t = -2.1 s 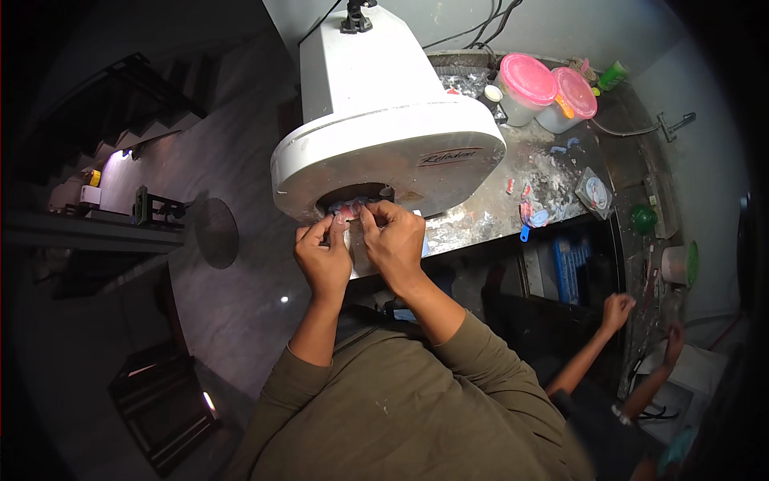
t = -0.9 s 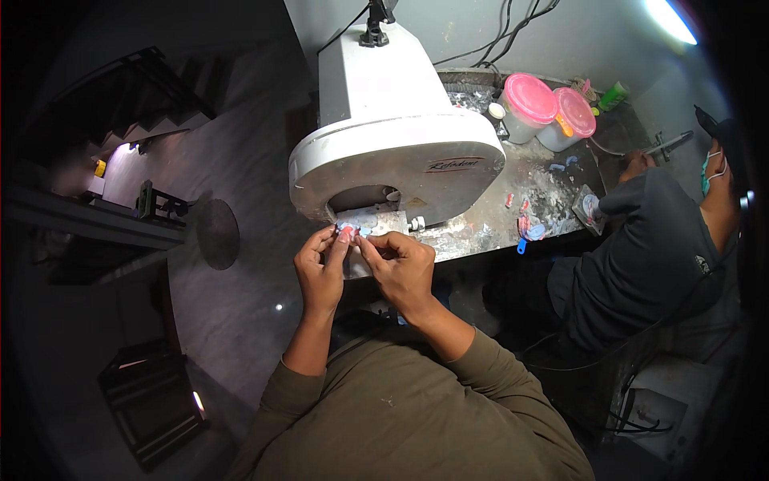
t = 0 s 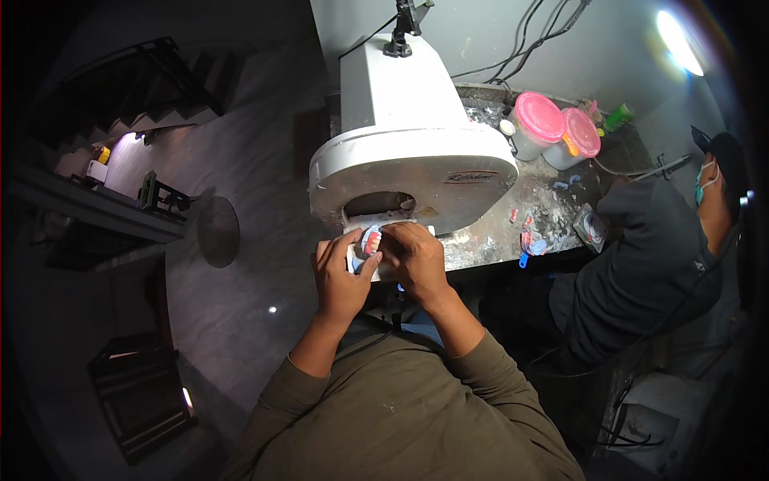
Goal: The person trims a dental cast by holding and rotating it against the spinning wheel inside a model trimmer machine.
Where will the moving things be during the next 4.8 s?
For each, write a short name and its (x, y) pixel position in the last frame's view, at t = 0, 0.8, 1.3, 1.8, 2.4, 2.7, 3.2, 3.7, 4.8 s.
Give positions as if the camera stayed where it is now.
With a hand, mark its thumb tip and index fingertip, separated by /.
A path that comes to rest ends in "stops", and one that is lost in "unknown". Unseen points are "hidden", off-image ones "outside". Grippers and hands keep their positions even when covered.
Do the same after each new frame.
blue and pink dental cast: (370, 242) (366, 230) (365, 227) (364, 224) (364, 220) (364, 219) (367, 218) stops
left hand: (375, 255)/(361, 230) (364, 242)/(356, 226) (365, 240)/(352, 232) (367, 234)/(351, 238) (361, 230)/(332, 250) (359, 226)/(329, 251) (356, 225)/(332, 249) (354, 229)/(334, 242) (356, 227)/(336, 242)
right hand: (385, 245)/(386, 230) (383, 235)/(383, 225) (386, 236)/(385, 232) (386, 235)/(385, 226) (389, 232)/(385, 222) stops

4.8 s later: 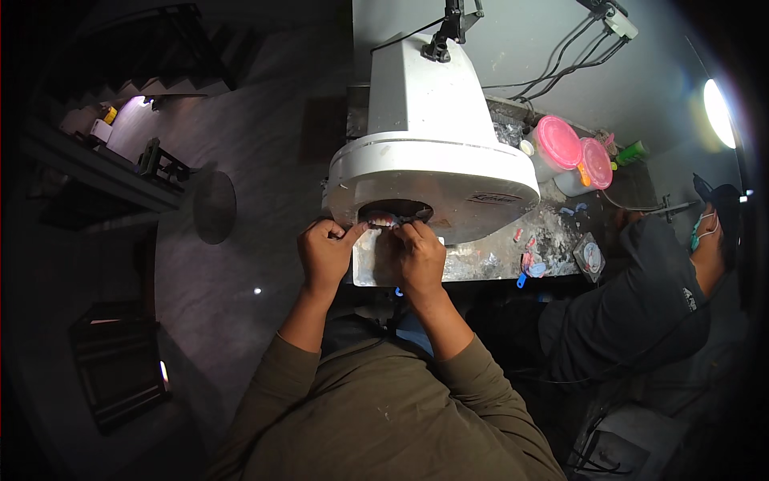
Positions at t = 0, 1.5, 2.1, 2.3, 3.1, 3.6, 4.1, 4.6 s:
blue and pink dental cast: (382, 220) (379, 220) (381, 229) (380, 231) (381, 242) (382, 238) (378, 229) (375, 223)
left hand: (363, 225)/(340, 238) (364, 228)/(340, 241) (369, 240)/(361, 227) (369, 245)/(367, 231) (366, 240)/(370, 251) (375, 251)/(372, 244) (369, 239)/(365, 226) (370, 235)/(359, 237)

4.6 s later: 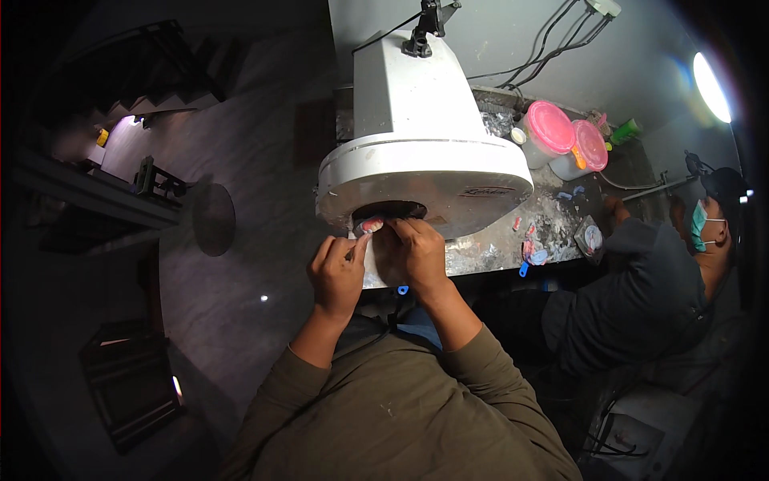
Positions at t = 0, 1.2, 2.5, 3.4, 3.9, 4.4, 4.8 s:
blue and pink dental cast: (370, 225) (367, 219) (380, 245) (377, 222) stops
left hand: (366, 237)/(355, 240) (356, 230)/(337, 247) (376, 260)/(376, 255) (380, 238)/(371, 223) unknown
right hand: (392, 234)/(388, 219) (390, 237)/(384, 223) (396, 247)/(395, 233) (388, 220)/(386, 220) stops

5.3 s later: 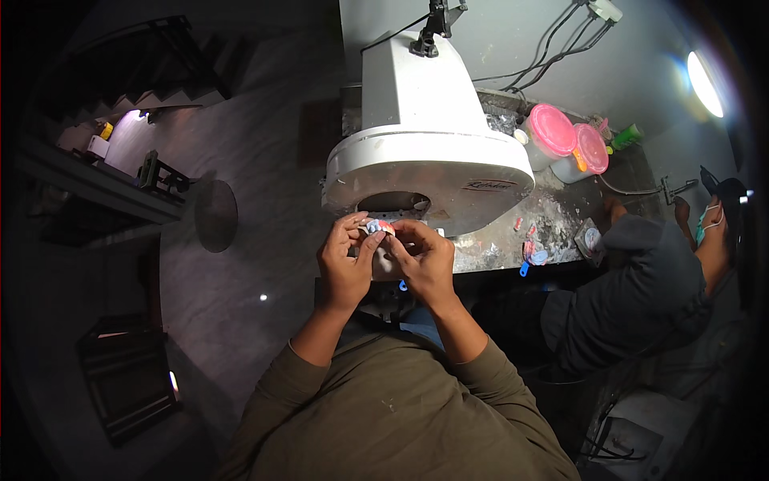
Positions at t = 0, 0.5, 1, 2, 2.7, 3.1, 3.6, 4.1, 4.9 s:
blue and pink dental cast: (379, 227) (390, 220) (385, 215) (377, 218) (376, 217) (376, 217) (376, 215) (382, 212) (383, 209)
left hand: (375, 231)/(371, 219) (381, 224)/(380, 219) (376, 225)/(376, 214) (373, 228)/(370, 215) (374, 225)/(368, 215) (373, 225)/(367, 214) (371, 226)/(365, 215) (370, 221)/(367, 217) (373, 214)/(372, 218)
right hand: (388, 239)/(393, 228) (387, 230)/(385, 228) (385, 221)/(381, 233) (383, 211)/(380, 229) (383, 209)/(382, 230) (383, 210)/(382, 229) (383, 209)/(381, 225) (387, 219)/(387, 213) (389, 213)/(391, 214)

